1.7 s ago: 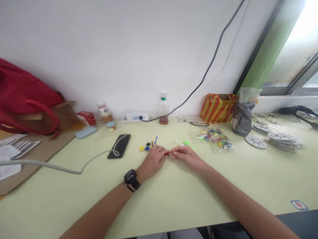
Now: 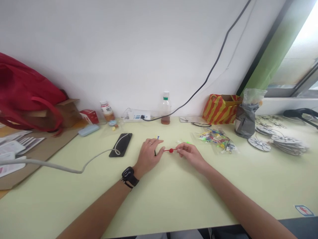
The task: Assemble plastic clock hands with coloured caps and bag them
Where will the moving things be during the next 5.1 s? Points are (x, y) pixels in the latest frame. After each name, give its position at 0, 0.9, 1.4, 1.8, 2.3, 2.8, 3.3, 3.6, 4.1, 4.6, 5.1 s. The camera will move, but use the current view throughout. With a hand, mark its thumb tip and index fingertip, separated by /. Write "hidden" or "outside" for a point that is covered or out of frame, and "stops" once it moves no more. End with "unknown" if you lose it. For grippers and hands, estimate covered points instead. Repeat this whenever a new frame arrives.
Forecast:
red clock hand with cap: (171, 151) (179, 145) (179, 145) (179, 145) (178, 145) (176, 146) (182, 143) stops
black clock hand: (155, 153) (155, 153) (155, 153) (155, 153) (155, 153) (155, 153) (153, 151) (152, 150) (167, 148) (172, 152) (173, 153)
left hand: (162, 148)/(164, 143) (144, 145)/(148, 138) (148, 139)/(149, 140) (152, 141)/(150, 142) (151, 143)/(152, 142) (149, 139)/(152, 136) (156, 148)/(155, 148) (154, 147)/(154, 149) (163, 150)/(164, 152) (168, 154)/(169, 156) (170, 155)/(170, 158)
right hand: (177, 150)/(176, 150) (184, 150)/(180, 148) (181, 150)/(179, 149) (181, 149)/(179, 148) (180, 151)/(179, 149) (180, 153)/(178, 153) (188, 147)/(184, 148) (187, 145)/(184, 143) (184, 145)/(181, 141) (183, 149)/(180, 141) (185, 154)/(187, 140)

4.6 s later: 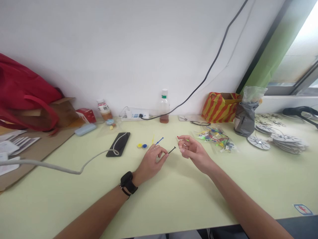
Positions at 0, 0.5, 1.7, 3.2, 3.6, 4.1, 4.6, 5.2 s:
black clock hand: (170, 152) (171, 153) (172, 155) (172, 156) stops
left hand: (167, 154)/(168, 156) (168, 155)/(169, 157) (169, 156)/(169, 159) (170, 157)/(169, 159) (170, 157)/(169, 159) (170, 157)/(170, 160) (171, 159)/(170, 161) (171, 159)/(171, 161)
right hand: (181, 149)/(179, 140) (184, 154)/(185, 140) (184, 159)/(186, 153) (181, 162)/(182, 158) (180, 156)/(181, 153) (181, 150)/(178, 149) (183, 148)/(178, 145) (182, 148)/(179, 145)

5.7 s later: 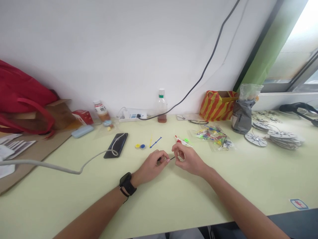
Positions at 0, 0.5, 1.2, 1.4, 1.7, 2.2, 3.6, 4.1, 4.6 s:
black clock hand: (171, 159) (172, 159) (172, 158) (172, 158) (170, 156) (168, 149) (168, 155) (169, 157) (170, 154)
black round cap: hidden hidden hidden hidden hidden (159, 148) (167, 155) stops
left hand: (169, 160)/(169, 162) (169, 160)/(169, 163) (169, 159)/(168, 162) (169, 159)/(168, 162) (167, 157)/(167, 159) (161, 147)/(160, 142) (169, 158)/(168, 155) (169, 157)/(170, 155) (167, 155)/(167, 151)
right hand: (180, 161)/(174, 153) (181, 160)/(177, 155) (181, 160)/(179, 158) (181, 158)/(178, 157) (174, 156)/(172, 156) (176, 148)/(175, 148) (172, 151)/(171, 152) (174, 149)/(172, 149) (176, 149)/(172, 140)

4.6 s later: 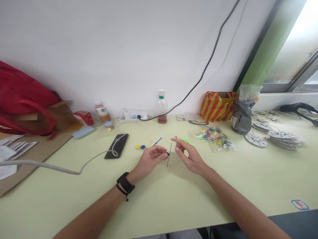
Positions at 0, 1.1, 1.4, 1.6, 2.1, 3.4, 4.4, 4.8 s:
black clock hand: (169, 155) (170, 153) (183, 137) (173, 155) (180, 146) (183, 145) stops
black round cap: (168, 153) (169, 154) (183, 138) (175, 156) (181, 147) hidden (183, 145) (183, 145)
blue clock hand: (157, 143) (157, 143) (157, 143) (157, 143) (155, 145) (168, 155) (164, 157) (165, 156)
blue round cap: (143, 147) (143, 147) (143, 147) (142, 147) (151, 149) (165, 158) (166, 155) (165, 154)
yellow round cap: (138, 147) (138, 147) (141, 147) (143, 147) (148, 146) hidden hidden hidden
left hand: (167, 156)/(167, 152) (169, 158)/(166, 152) (149, 146)/(150, 142) (148, 147)/(146, 143) (149, 151)/(154, 145) (165, 160)/(166, 157) (170, 160)/(170, 153) (167, 159)/(168, 153)
right hand: (176, 150)/(172, 141) (170, 154)/(171, 155) (184, 142)/(183, 141) (178, 153)/(178, 157) (184, 147)/(182, 151) (175, 157)/(168, 153) (171, 159)/(169, 150) (172, 156)/(169, 148)

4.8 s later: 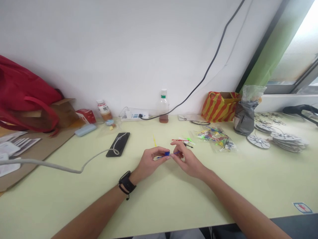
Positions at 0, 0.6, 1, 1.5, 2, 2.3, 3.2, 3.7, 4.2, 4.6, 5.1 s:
blue clock hand: (168, 155) (171, 156) (173, 161) (171, 153) (172, 152) (172, 153) (176, 149) (183, 148) stops
blue round cap: (167, 153) (168, 157) (172, 157) (169, 152) (169, 152) (170, 153) (179, 151) (182, 147) (182, 147) (182, 147) hidden
yellow clock hand: (155, 142) (155, 142) (155, 142) (155, 142) (155, 142) (155, 142) (154, 142) (166, 156) (164, 161) (164, 164) (168, 151)
yellow round cap: hidden (155, 148) (155, 148) hidden hidden hidden (156, 151) (161, 155) (158, 146) (162, 145) (164, 148)
left hand: (169, 158)/(170, 153) (170, 159)/(170, 157) (172, 162)/(173, 162) (169, 155)/(168, 151) (169, 155)/(169, 152) (169, 156)/(169, 153) (161, 154)/(159, 144) (165, 156)/(169, 151) (162, 148)/(162, 143) (163, 148)/(165, 145) (166, 153)/(169, 148)
right hand: (173, 155)/(171, 147) (174, 151)/(172, 148) (175, 149)/(173, 146) (176, 151)/(175, 136) (173, 151)/(174, 156) (171, 154)/(171, 155) (181, 150)/(179, 153) (178, 153)/(170, 148) (172, 160)/(165, 159) (171, 161)/(169, 164) (175, 151)/(172, 152)

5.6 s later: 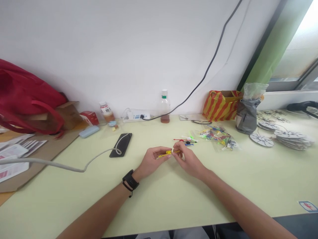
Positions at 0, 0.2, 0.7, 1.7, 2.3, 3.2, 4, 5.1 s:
red clock hand with cap: (181, 141) (181, 141) (181, 141) (165, 155) (167, 157) (166, 154) stops
black clock hand: (187, 143) (187, 143) (187, 143) (169, 161) (177, 163) (176, 161) stops
black round cap: (188, 143) (188, 143) (188, 143) (171, 162) stops
blue clock hand: (189, 145) (189, 145) (182, 151) (167, 165) (167, 163) (167, 159) stops
yellow clock hand: (167, 154) (166, 154) (171, 153) hidden hidden (158, 158) stops
yellow round cap: (169, 153) (169, 153) (169, 154) hidden hidden (161, 155) stops
green clock hand with cap: (191, 139) (191, 139) (191, 139) (169, 152) (176, 156) stops
small clear plastic bag: hidden hidden hidden hidden (198, 131) (178, 126) (157, 123) (165, 119)
left hand: (171, 156)/(173, 151) (170, 157)/(171, 151) (171, 158)/(171, 154) (172, 173)/(168, 143) (178, 160)/(178, 152) (175, 127)/(175, 124) (147, 111)/(143, 111) (153, 119)/(160, 119)
right hand: (174, 154)/(174, 152) (174, 154)/(173, 150) (176, 150)/(175, 148) (175, 155)/(170, 146) (194, 127)/(197, 127) (177, 120)/(174, 113) (170, 126)/(170, 123) (174, 123)/(168, 120)

